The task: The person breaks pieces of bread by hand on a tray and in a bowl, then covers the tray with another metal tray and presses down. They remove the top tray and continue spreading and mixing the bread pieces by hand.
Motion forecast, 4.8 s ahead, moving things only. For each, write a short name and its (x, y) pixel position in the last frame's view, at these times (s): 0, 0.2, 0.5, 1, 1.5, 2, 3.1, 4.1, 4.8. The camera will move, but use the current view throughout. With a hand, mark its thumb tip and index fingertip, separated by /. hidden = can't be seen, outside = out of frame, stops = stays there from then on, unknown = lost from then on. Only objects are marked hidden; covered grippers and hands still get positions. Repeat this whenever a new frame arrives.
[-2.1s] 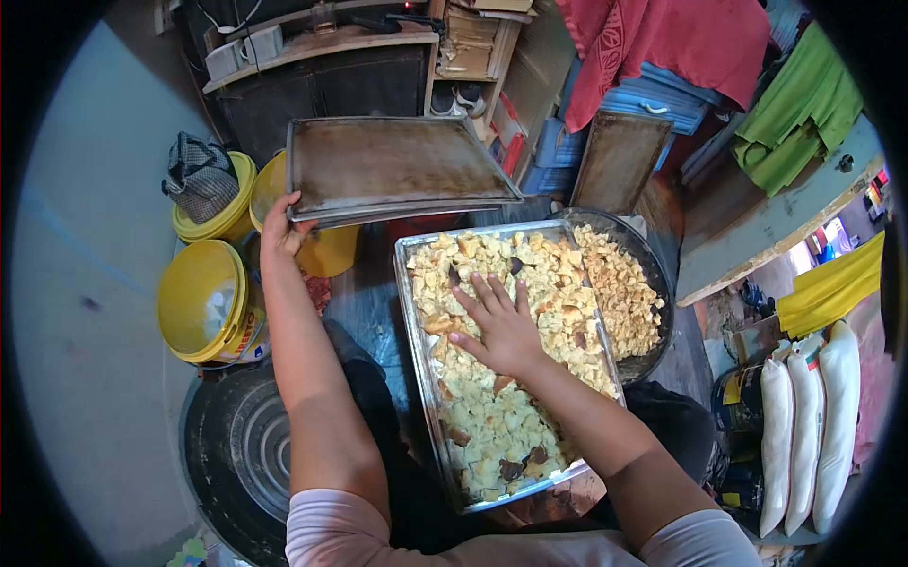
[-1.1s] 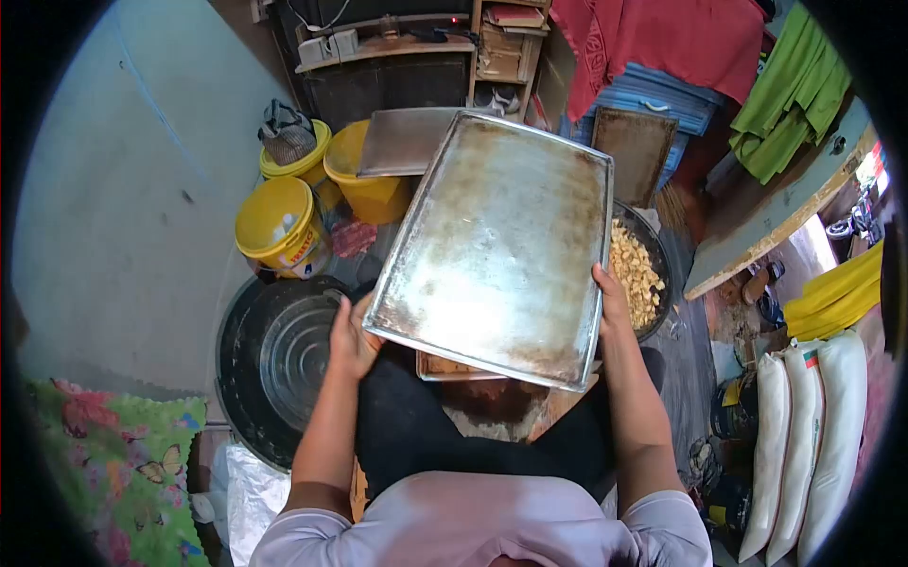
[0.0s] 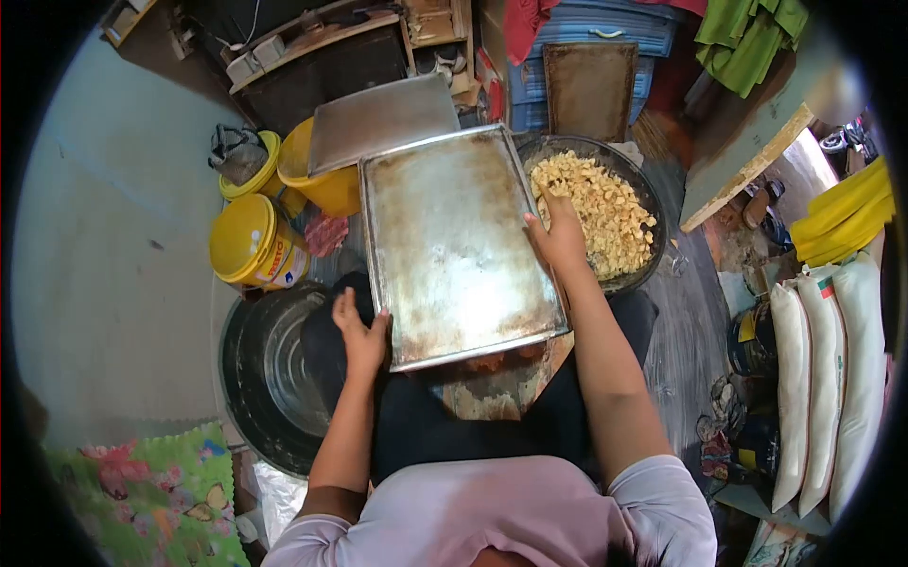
handful of bread pieces: hidden hidden hidden hidden hidden hidden (549, 255) (463, 195) (463, 222)
left hand: (380, 309)/(348, 286) (391, 232)/(374, 206) (457, 223)/(437, 198) (493, 181)/(478, 149) (530, 168)/(516, 142) (528, 171)/(514, 142) (531, 169)/(514, 142) (415, 166)/(431, 160) (467, 279)/(451, 246)
right hand: (525, 210)/(541, 185) (480, 158)/(498, 117) (462, 211)/(471, 181) (554, 158)/(571, 138) (608, 218)/(631, 219) (604, 203)/(629, 201) (549, 251)/(552, 236) (437, 182)/(455, 162) (475, 262)/(474, 219)

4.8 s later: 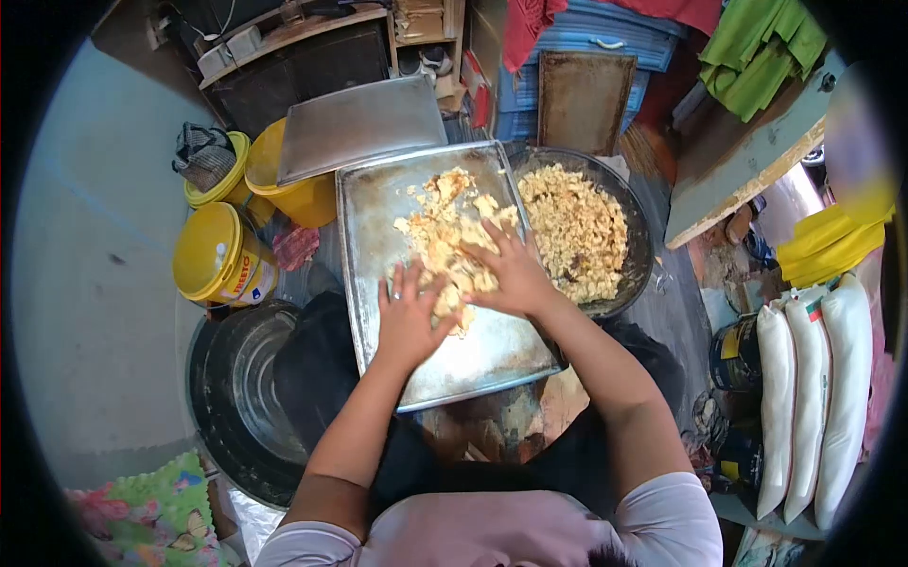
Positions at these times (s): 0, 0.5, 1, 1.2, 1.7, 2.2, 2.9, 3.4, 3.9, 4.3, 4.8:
handful of bread pieces: (450, 244) (442, 280) (436, 280) (448, 282) (448, 280) (446, 283) (446, 283) (446, 283) (446, 283) hidden hidden
handful of bread pieces: hidden hidden hidden hidden hidden (540, 292) (528, 272) (549, 275) (536, 180) (389, 232) hidden
left hand: (458, 314)/(440, 276) (445, 384)/(430, 333) (454, 261)/(445, 223) (464, 309)/(466, 263) (506, 340)/(501, 290) (479, 302)/(464, 262) (464, 292)/(445, 254) (438, 281)/(417, 238) (325, 222)/(339, 213) (364, 237)/(369, 214) (405, 257)/(394, 230)
right hand: (468, 296)/(466, 246) (475, 377)/(462, 324) (450, 358)/(447, 305) (475, 398)/(453, 357) (558, 250)/(581, 222) (534, 289)/(545, 280) (519, 280)/(523, 263) (543, 271)/(550, 256) (529, 194)/(536, 154) (402, 252)/(391, 201) (474, 280)/(471, 244)

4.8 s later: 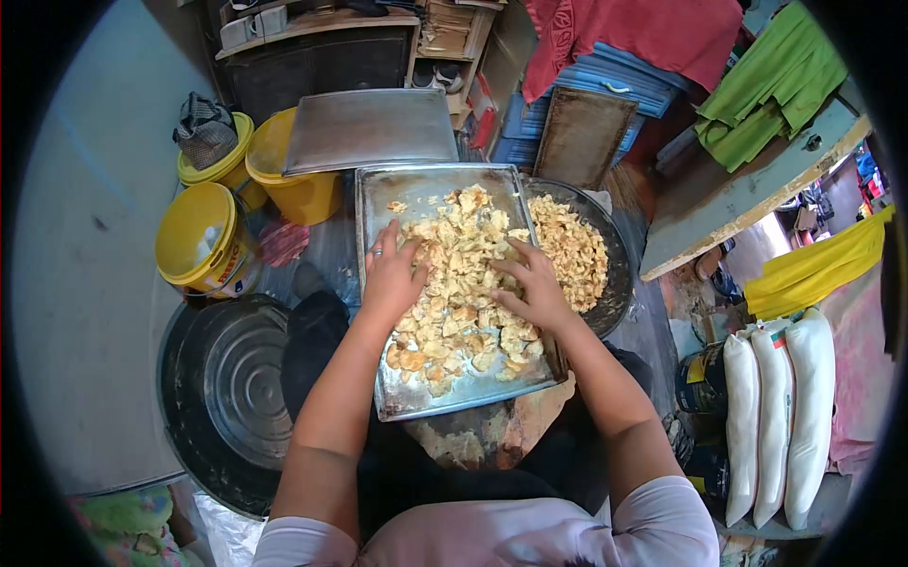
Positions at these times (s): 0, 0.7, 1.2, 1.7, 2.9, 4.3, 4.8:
left hand: (427, 264)/(418, 237) (476, 345)/(467, 302) (454, 371)/(447, 331) (435, 385)/(424, 360) (426, 392)/(415, 381) (413, 368)/(404, 359) (410, 372)/(400, 353)
right hand: (495, 293)/(494, 259) (490, 347)/(491, 298) (484, 390)/(473, 341) (488, 391)/(476, 360) (433, 395)/(422, 377) (432, 369)/(426, 356) (481, 359)/(476, 354)

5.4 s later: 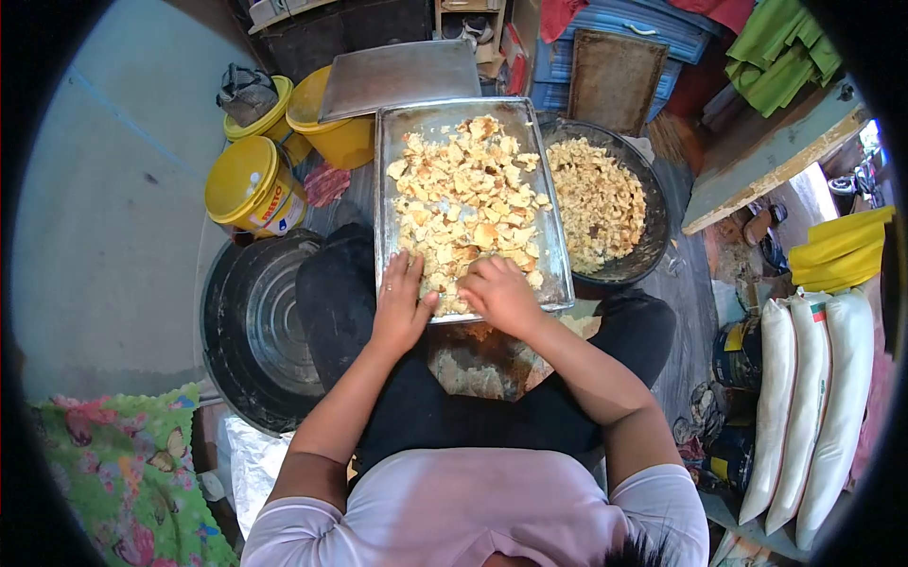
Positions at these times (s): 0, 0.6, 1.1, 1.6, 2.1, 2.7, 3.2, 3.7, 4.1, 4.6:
left hand: (435, 289)/(416, 253) (467, 297)/(457, 253) (486, 317)/(497, 280) (488, 275)/(488, 233) (514, 273)/(510, 218) (508, 295)/(524, 258) (454, 245)/(444, 210) unknown
right hand: (466, 293)/(467, 284) (505, 288)/(511, 250) (499, 302)/(505, 253) (502, 273)/(513, 237) (514, 250)/(525, 209) (521, 303)/(534, 249) (537, 251)/(551, 209) (406, 323)/(389, 303) (430, 306)/(424, 264) (408, 195)/(418, 151)

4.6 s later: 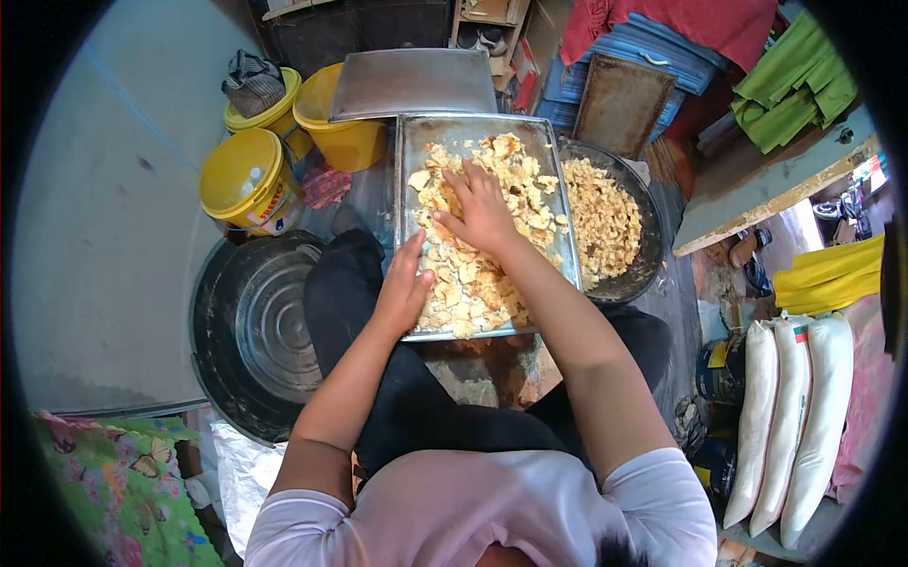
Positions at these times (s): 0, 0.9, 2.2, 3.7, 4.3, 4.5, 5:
left hand: (441, 275)/(427, 233) (453, 256)/(440, 226) (553, 293)/(555, 263) (551, 332)/(557, 318) (523, 314)/(521, 265) (524, 311)/(520, 262) (418, 188)/(409, 168)
right hand: (435, 209)/(448, 165) (476, 233)/(483, 203) (606, 246)/(583, 226) (577, 304)/(574, 298) (570, 279)/(567, 269) (569, 274)/(568, 265) (561, 239)/(562, 221)

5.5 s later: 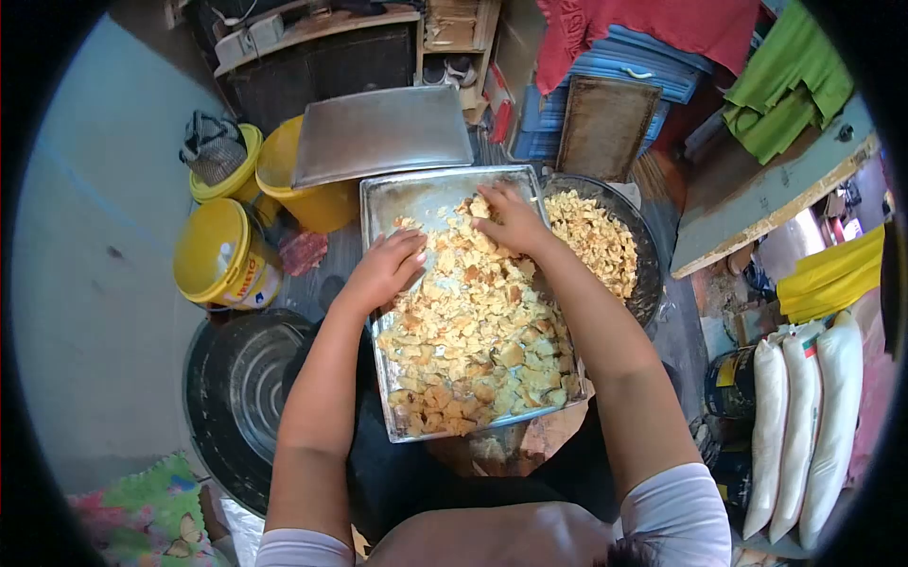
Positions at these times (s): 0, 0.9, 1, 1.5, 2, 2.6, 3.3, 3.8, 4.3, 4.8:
left hand: (420, 253)/(422, 233) (432, 296)/(425, 273) (432, 293)/(426, 268) (431, 289)/(426, 260) (432, 289)/(426, 262) (433, 287)/(428, 258) (397, 250)/(392, 233) (411, 269)/(408, 260) (453, 283)/(451, 249) (457, 264)/(443, 239)
right hand: (479, 217)/(482, 185) (553, 266)/(546, 253) (553, 270)/(547, 259) (554, 253)/(550, 241) (551, 251)/(545, 232) (529, 240)/(521, 225) (459, 216)/(462, 200) (441, 234)/(439, 223) (508, 277)/(501, 239) (585, 284)/(603, 294)

